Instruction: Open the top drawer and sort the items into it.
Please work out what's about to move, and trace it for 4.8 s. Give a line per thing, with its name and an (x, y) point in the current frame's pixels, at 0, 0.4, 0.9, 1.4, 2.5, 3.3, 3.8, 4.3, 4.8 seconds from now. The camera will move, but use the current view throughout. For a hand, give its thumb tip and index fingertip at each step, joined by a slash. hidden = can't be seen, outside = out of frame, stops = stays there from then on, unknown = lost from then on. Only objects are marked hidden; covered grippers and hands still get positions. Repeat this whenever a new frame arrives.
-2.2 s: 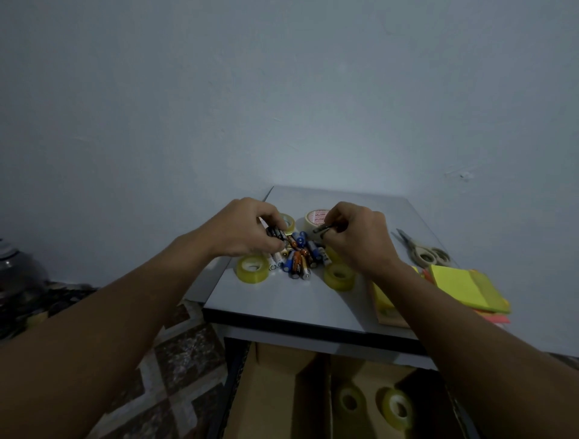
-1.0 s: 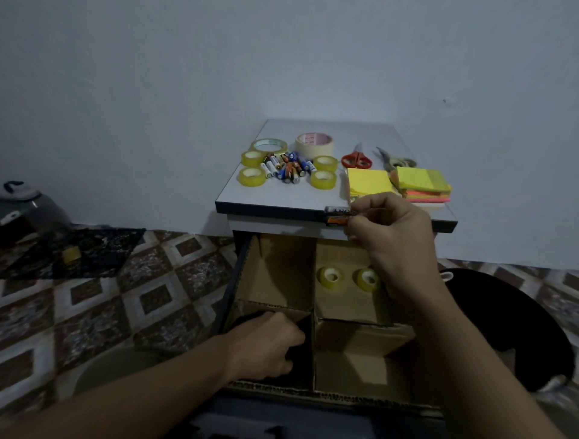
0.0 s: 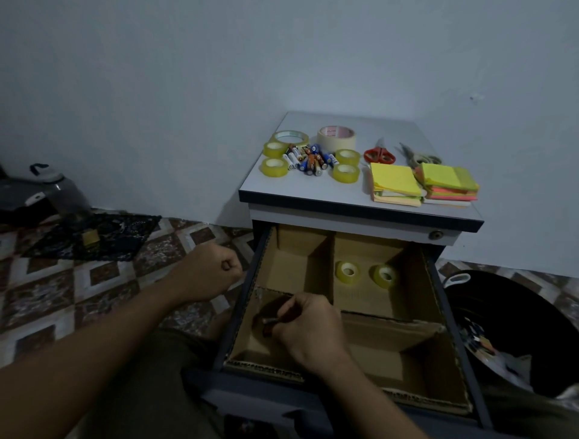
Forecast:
pair of silver and orange batteries: (270, 325) (258, 343) (268, 322) (257, 339) (258, 332) stops
pair of white batteries: (290, 160) (290, 160) (290, 160) (290, 160) (290, 160) (293, 157) (295, 161) (296, 160) (292, 147)
bunch of orange and gold batteries: (312, 165) (312, 165) (312, 165) (312, 165) (312, 165) (317, 167) (322, 172) stops
left hand: (237, 267)/(235, 276) (238, 277)/(239, 287) (238, 278)/(239, 288) (237, 279)/(237, 290) (250, 222)/(252, 222) (300, 166)/(300, 153) (298, 167)/(299, 156) (301, 170)/(302, 158) (299, 155)/(300, 143)
right hand: (275, 322)/(277, 316) (269, 340)/(277, 325) (269, 330)/(278, 322) (267, 336)/(268, 327) (276, 275)/(277, 275) (306, 165)/(308, 167) (308, 169)/(312, 170) (315, 174)/(316, 174) (315, 174)/(308, 168)

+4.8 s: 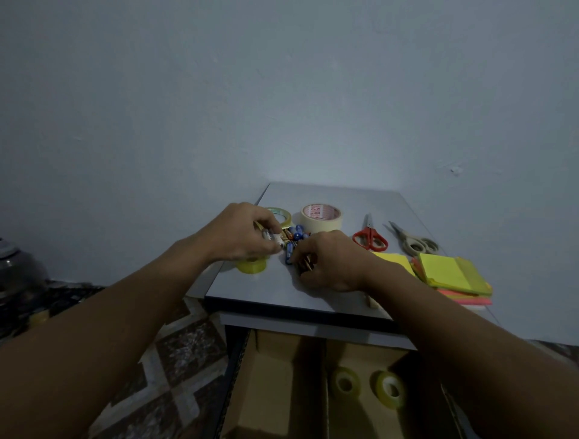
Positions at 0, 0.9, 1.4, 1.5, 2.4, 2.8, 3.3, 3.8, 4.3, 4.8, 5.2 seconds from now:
pair of white batteries: (271, 237) (217, 331) outside outside outside stops
bunch of orange and gold batteries: (308, 263) (315, 282) (320, 296) (326, 305) (353, 405) outside outside outside hidden hidden hidden
left hand: (280, 248)/(280, 233) (223, 347)/(226, 322) outside outside outside (204, 397)/(209, 404) (203, 414)/(209, 419) (209, 393)/(213, 400) (264, 263)/(269, 249) (287, 252)/(294, 246) (295, 261)/(295, 247)
right hand: (298, 272)/(290, 262) (282, 295)/(277, 281) (305, 315)/(296, 291) (312, 324)/(302, 298) (344, 418)/(331, 384) outside outside outside (331, 259)/(320, 249) (306, 250)/(299, 246) (302, 258)/(294, 246)

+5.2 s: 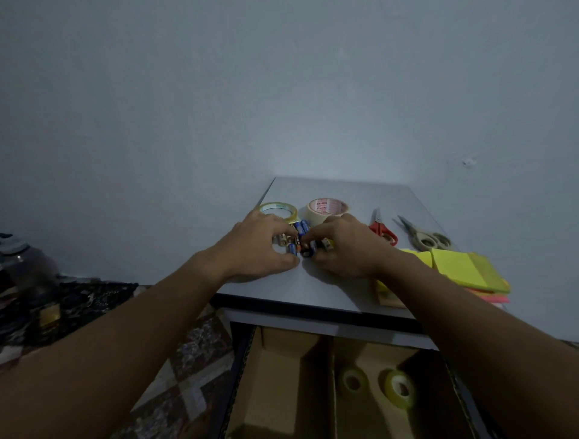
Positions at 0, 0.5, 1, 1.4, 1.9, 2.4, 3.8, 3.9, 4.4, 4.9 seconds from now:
bunch of blue and white batteries: (290, 246) (287, 252) (286, 251) (287, 251) (288, 252) (283, 245) outside outside outside hidden
bunch of orange, blue and black batteries: (308, 249) (314, 252) (311, 251) (312, 250) (311, 252) (317, 237) (350, 384) (349, 388) outside outside
left hand: (301, 257)/(300, 243) (294, 262)/(291, 243) (294, 263)/(295, 234) (295, 263)/(296, 245) (296, 267)/(295, 245) (291, 262)/(287, 233) outside outside (211, 391)/(219, 391) (203, 403)/(209, 400)
right hand: (308, 254)/(300, 241) (308, 258)/(299, 246) (309, 262)/(302, 241) (303, 263)/(301, 238) (302, 264)/(302, 248) (309, 248)/(310, 226) (336, 406)/(336, 343) (337, 411)/(337, 350) outside/(285, 433) outside

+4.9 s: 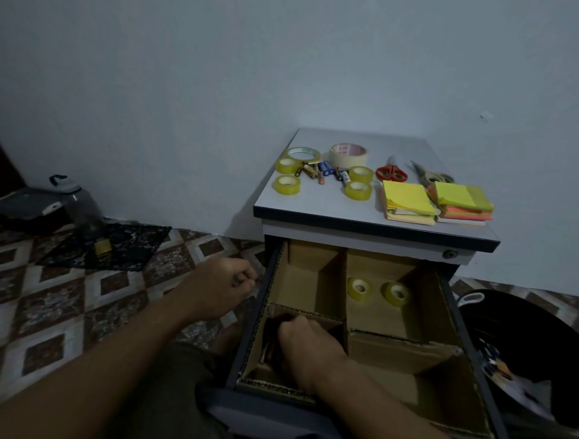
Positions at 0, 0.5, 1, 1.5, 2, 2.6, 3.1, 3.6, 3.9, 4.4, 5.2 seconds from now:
bunch of orange, blue and black batteries: (308, 336) (293, 358) stops
left hand: (251, 279)/(255, 280) (255, 272)/(259, 275) (291, 177)/(294, 178) (302, 167)/(317, 167) (313, 174)/(312, 175) (316, 181)/(317, 169) (319, 185)/(320, 170) (320, 185)/(321, 172) (319, 185)/(320, 174) (318, 186)/(320, 175) (315, 182)/(319, 170)
right hand: (289, 350)/(285, 340) (294, 335)/(288, 330) (352, 186)/(343, 184) (348, 173)/(338, 172) (341, 174)/(334, 173) (335, 180)/(333, 170) (333, 182)/(327, 172) (333, 185)/(330, 175) (333, 181)/(331, 167) (328, 184)/(329, 174) (330, 180)/(329, 173)

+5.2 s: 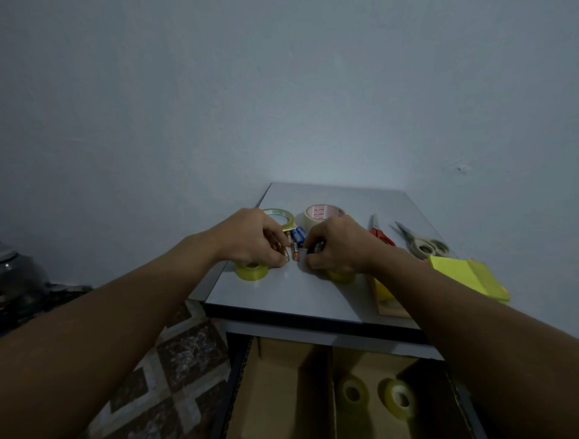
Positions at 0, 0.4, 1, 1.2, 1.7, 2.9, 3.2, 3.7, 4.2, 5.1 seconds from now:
bunch of gold and brown batteries: (280, 247) (280, 235) outside outside hidden hidden hidden hidden hidden hidden
bunch of black and silver batteries: (315, 247) (317, 234) (352, 333) (362, 381) outside outside hidden hidden hidden hidden
bunch of orange and dark batteries: (296, 252) (296, 252) (296, 252) (296, 252) (296, 252) (296, 252) (296, 252) (296, 252) (291, 246) (280, 251)
pair of blue batteries: (299, 235) (299, 235) (299, 235) (299, 235) (299, 235) (299, 235) (299, 235) (299, 235) (301, 236) (305, 246)
left hand: (286, 260)/(291, 245) (284, 249)/(289, 231) outside/(298, 419) outside outside (211, 411)/(217, 425) (212, 388)/(219, 400) (268, 247)/(271, 240) (303, 249)/(298, 244) (289, 266)/(289, 247)
right hand: (305, 256)/(304, 246) (308, 243)/(307, 233) (343, 343)/(342, 327) (351, 390)/(347, 362) outside/(336, 417) outside outside (335, 245)/(321, 238) (308, 244)/(298, 239) (303, 254)/(294, 240)

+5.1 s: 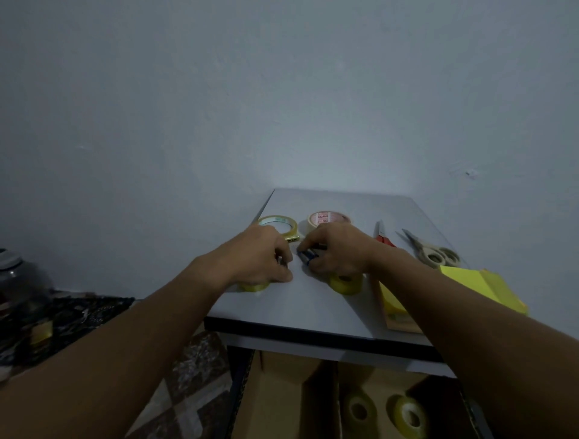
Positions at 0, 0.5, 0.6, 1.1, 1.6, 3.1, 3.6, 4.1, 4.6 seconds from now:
bunch of orange and dark batteries: (282, 261) (288, 265) (289, 264) (286, 261) (287, 264) outside hidden hidden hidden
pair of blue batteries: (308, 255) (308, 255) (309, 254) (308, 258) (305, 262) (375, 408) outside outside hidden
left hand: (292, 276)/(292, 257) (297, 274)/(293, 256) (296, 273)/(294, 256) (296, 275)/(299, 259) (294, 275)/(296, 259) outside outside (204, 434)/(215, 433) (205, 435)/(216, 436)
right hand: (307, 264)/(297, 249) (310, 265)/(300, 245) (309, 266)/(301, 247) (309, 268)/(294, 249) (302, 272)/(296, 255) (375, 421)/(359, 381) outside outside outside

